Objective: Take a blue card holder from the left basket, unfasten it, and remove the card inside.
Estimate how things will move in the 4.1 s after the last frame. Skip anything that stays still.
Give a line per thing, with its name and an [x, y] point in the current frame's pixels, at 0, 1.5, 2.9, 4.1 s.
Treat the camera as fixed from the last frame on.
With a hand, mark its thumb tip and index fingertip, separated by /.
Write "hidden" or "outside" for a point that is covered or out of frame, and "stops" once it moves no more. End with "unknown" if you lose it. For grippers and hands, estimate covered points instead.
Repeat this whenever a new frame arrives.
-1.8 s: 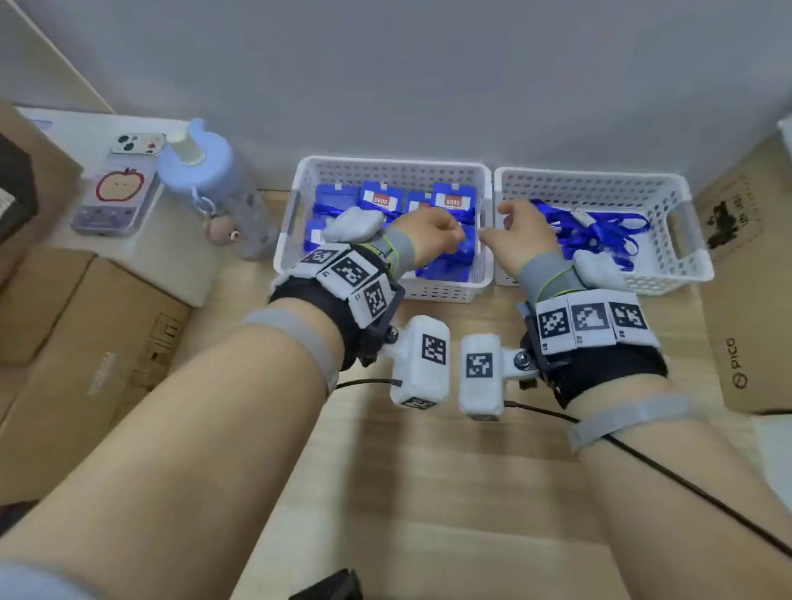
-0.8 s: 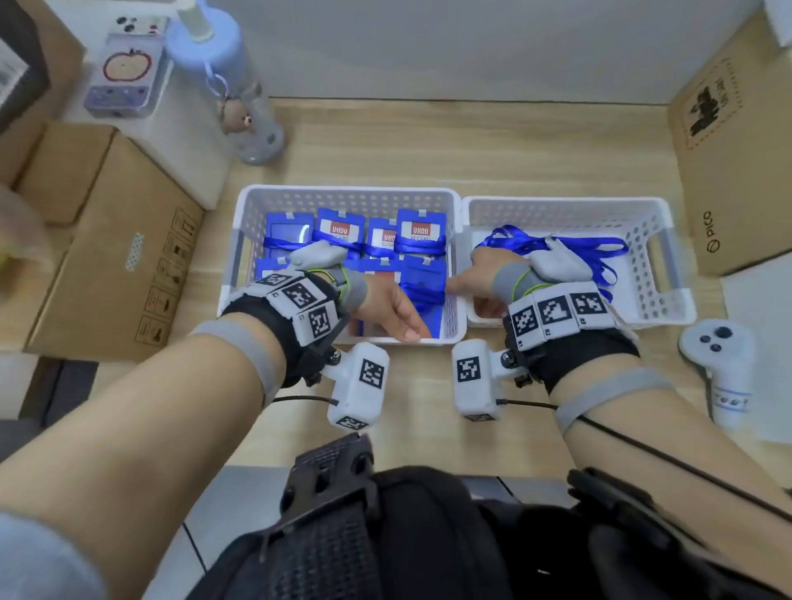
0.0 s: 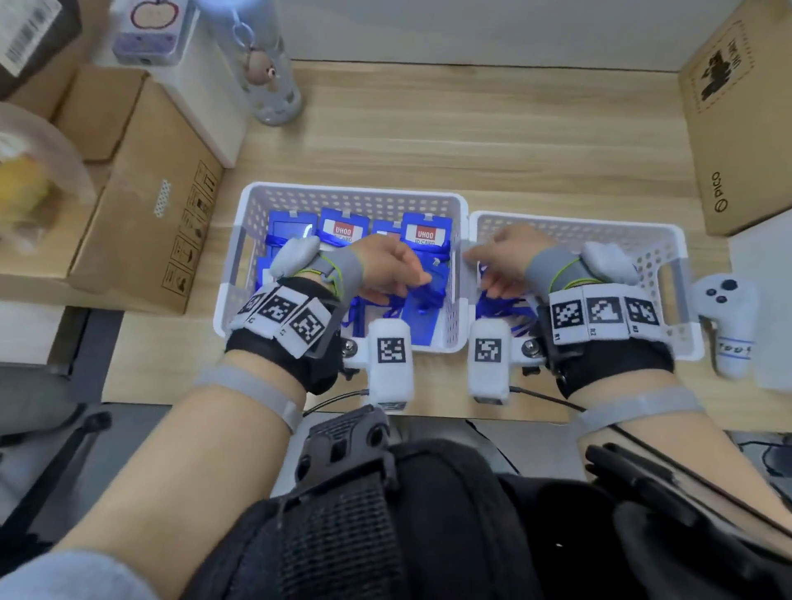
empty blue card holder: [423, 301] [423, 219] [394, 253] [387, 256]
blue lanyard: [423, 297] [428, 202] [441, 237] [437, 273]
left hand: [426, 279]/[416, 274] [433, 214]/[430, 192] [401, 248]/[417, 214] [401, 220]/[411, 172]
right hand: [466, 252]/[483, 263] [454, 209]/[461, 188] [460, 214]/[465, 206] [443, 221]/[450, 234]

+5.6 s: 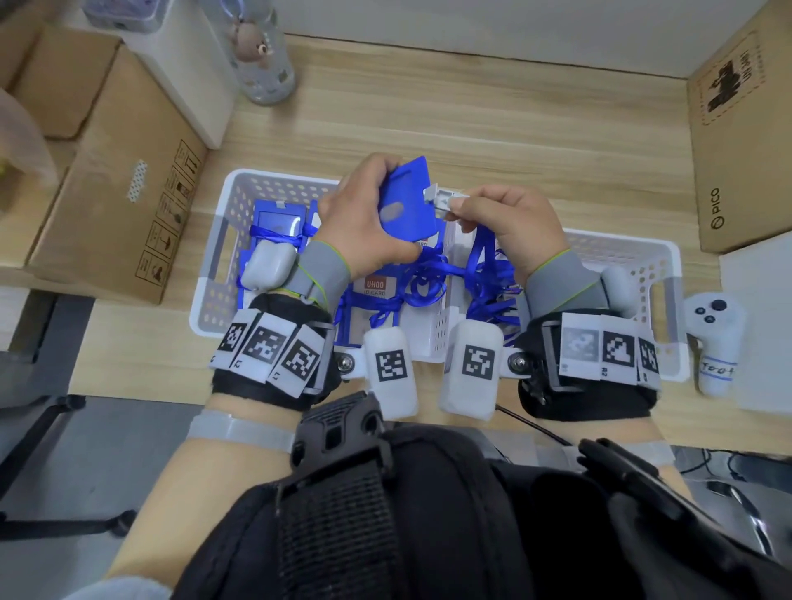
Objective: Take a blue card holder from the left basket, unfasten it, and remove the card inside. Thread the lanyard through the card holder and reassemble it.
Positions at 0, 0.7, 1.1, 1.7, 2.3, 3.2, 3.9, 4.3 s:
empty blue card holder: [403, 207] [439, 238] [437, 258] [456, 187] [426, 168] [399, 172] [386, 209] [384, 212]
blue lanyard: [445, 267] [455, 256] [462, 223] [482, 219] [501, 174] [509, 156] [534, 178] [534, 178]
left hand: [432, 248]/[413, 178] [451, 290]/[470, 226] [444, 302]/[462, 260] [485, 219]/[528, 172] [455, 166]/[475, 137] [426, 130]/[427, 144] [412, 166]/[414, 184] [410, 172]/[413, 186]
right hand: [444, 201]/[445, 215] [458, 195]/[463, 192] [494, 159]/[491, 170] [481, 197]/[472, 198] [452, 221]/[466, 221] [523, 184]/[514, 171] [547, 273]/[566, 269] [551, 283]/[565, 262]

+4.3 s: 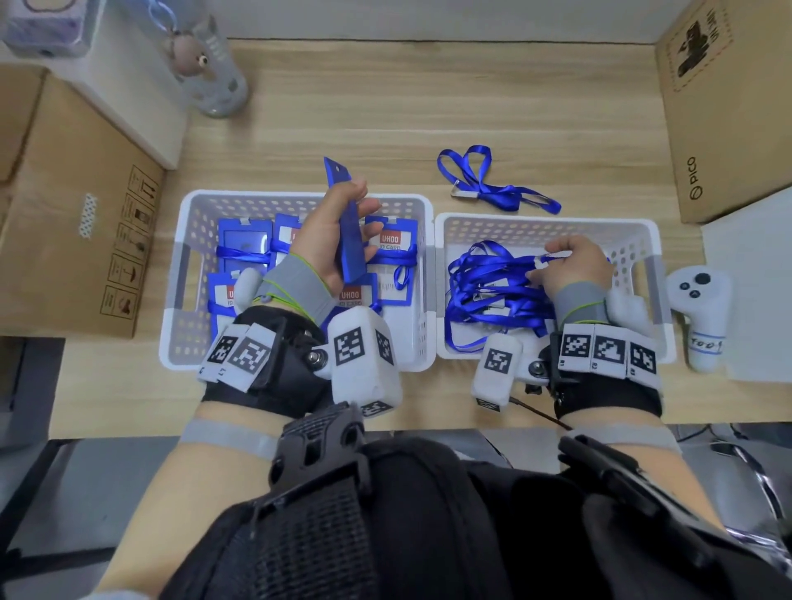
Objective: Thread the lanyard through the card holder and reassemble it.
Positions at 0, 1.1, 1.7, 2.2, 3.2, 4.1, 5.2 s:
empty blue card holder: [345, 223] [394, 210] [398, 213] [400, 222] [388, 198] [385, 181] [381, 213]
blue lanyard: [514, 278] [462, 263] [459, 266] [460, 270] [393, 244] [385, 185] [386, 213]
left hand: [365, 179]/[373, 192] [433, 254]/[412, 174] [426, 264]/[410, 179] [418, 270]/[407, 182] [395, 196]/[372, 178] [397, 170]/[367, 172] [387, 206]/[361, 206]
right hand: [530, 273]/[543, 249] [419, 194]/[416, 204] [430, 183]/[423, 203] [412, 194]/[431, 188] [380, 239]/[400, 253] [394, 228]/[399, 245] [414, 221]/[420, 230]

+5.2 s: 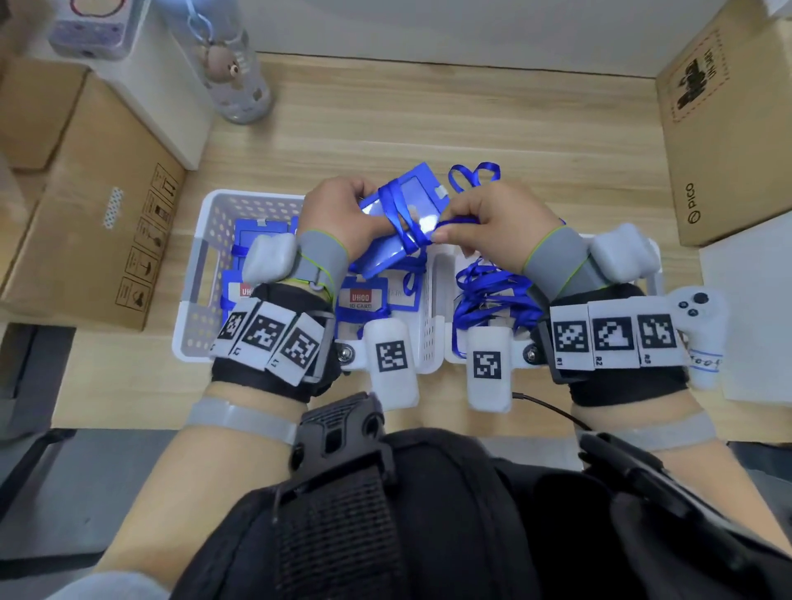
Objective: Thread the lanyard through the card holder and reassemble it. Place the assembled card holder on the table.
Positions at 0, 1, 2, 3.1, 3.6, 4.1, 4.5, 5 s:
empty blue card holder: [398, 219] [409, 219] [389, 177] [402, 178] [401, 170] stops
blue lanyard: [403, 219] [413, 206] [390, 166] [410, 179] [401, 176] stops
blue card holder with card: [361, 306] [361, 306] [361, 306] [361, 306] [361, 306] [361, 306] [361, 306] [392, 250]
blue lanyard: [361, 317] [361, 317] [361, 317] [361, 317] [361, 317] [361, 317] [361, 317] [393, 252]
left hand: [404, 213]/[380, 211] [401, 199]/[400, 215] [367, 179]/[371, 182] [396, 169]/[389, 173] [389, 133]/[393, 118] [377, 261]/[381, 260] [377, 277]/[380, 270] [396, 200]/[393, 186]
right hand: [430, 228]/[435, 237] [397, 235]/[423, 195] [412, 178]/[427, 174] [424, 165]/[436, 167] [421, 144]/[424, 134] [406, 218]/[403, 218] [391, 241]/[396, 234] [397, 221]/[398, 216]

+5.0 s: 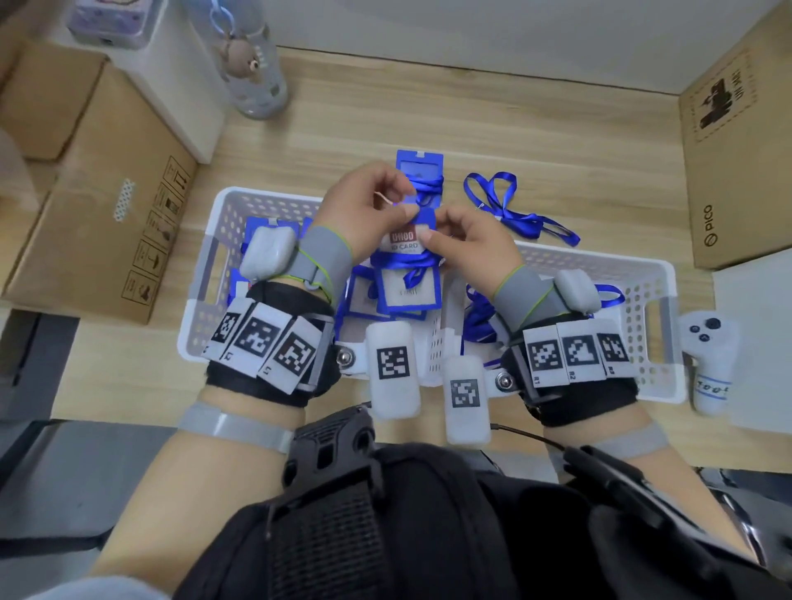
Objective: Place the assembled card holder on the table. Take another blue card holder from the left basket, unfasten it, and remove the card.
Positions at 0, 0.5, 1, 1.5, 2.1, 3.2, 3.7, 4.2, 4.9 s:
blue card holder with card: [406, 260] [424, 233] [407, 234] [401, 245] [367, 274] [409, 247] [415, 241] [405, 204] [440, 265]
blue lanyard: [406, 261] [427, 222] [411, 218] [431, 224] [419, 266] [414, 294] [421, 295] [418, 294] [407, 320]
left hand: [413, 209]/[412, 196] [438, 243]/[432, 209] [429, 214]/[411, 208] [398, 223]/[392, 243] [386, 256]/[397, 225] [458, 258]/[438, 179] [443, 293]/[431, 232] [425, 262]/[414, 195] [447, 321]/[467, 259]
right hand: [412, 230]/[414, 226] [453, 203]/[469, 195] [430, 218]/[438, 219] [479, 194]/[477, 201] [441, 245]/[445, 249] [459, 189]/[452, 251] [462, 193]/[447, 227] [461, 200]/[462, 234] [460, 197]/[469, 201]

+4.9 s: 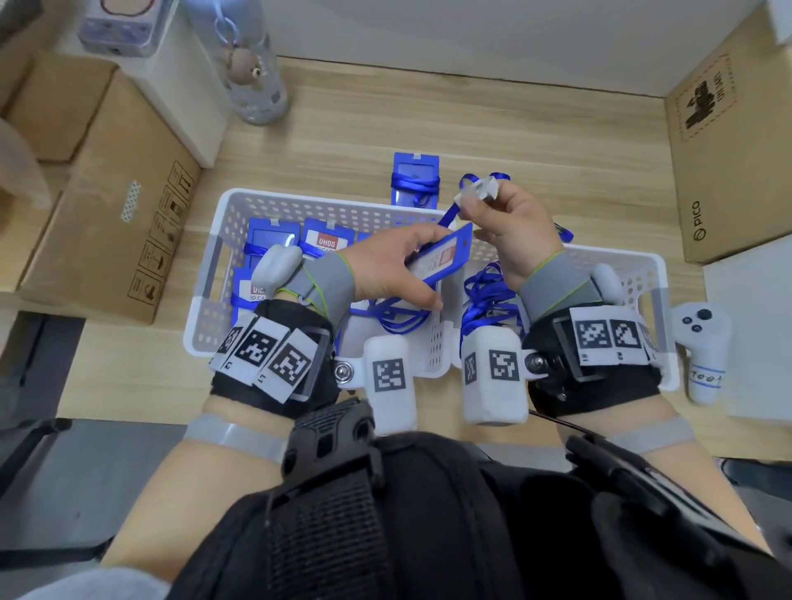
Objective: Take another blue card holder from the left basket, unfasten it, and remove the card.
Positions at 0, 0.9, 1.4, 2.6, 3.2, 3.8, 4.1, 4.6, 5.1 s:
blue card holder with card: [438, 257] [434, 199] [415, 174] [415, 200] [420, 244] [419, 237] [419, 236] [437, 227] [435, 241]
blue lanyard: [408, 303] [471, 248] [509, 154] [534, 209] stops
blue lanyard: hidden hidden hidden hidden [496, 319] [493, 322] [496, 322] [519, 275] [501, 290]
left hand: [446, 311]/[464, 253] [458, 230]/[489, 172] [451, 182]/[458, 135] [449, 195]/[451, 166] [454, 245]/[456, 212] [450, 236]/[456, 205] [457, 236]/[458, 202] [466, 273]/[455, 203] [452, 295]/[444, 204]
right hand: [456, 192]/[465, 196] [460, 242]/[445, 237] [496, 168]/[512, 165] [505, 243]/[504, 236] [507, 329]/[505, 317] [502, 342]/[497, 322] [508, 338]/[501, 319] [504, 219]/[490, 215] [462, 236]/[476, 243]

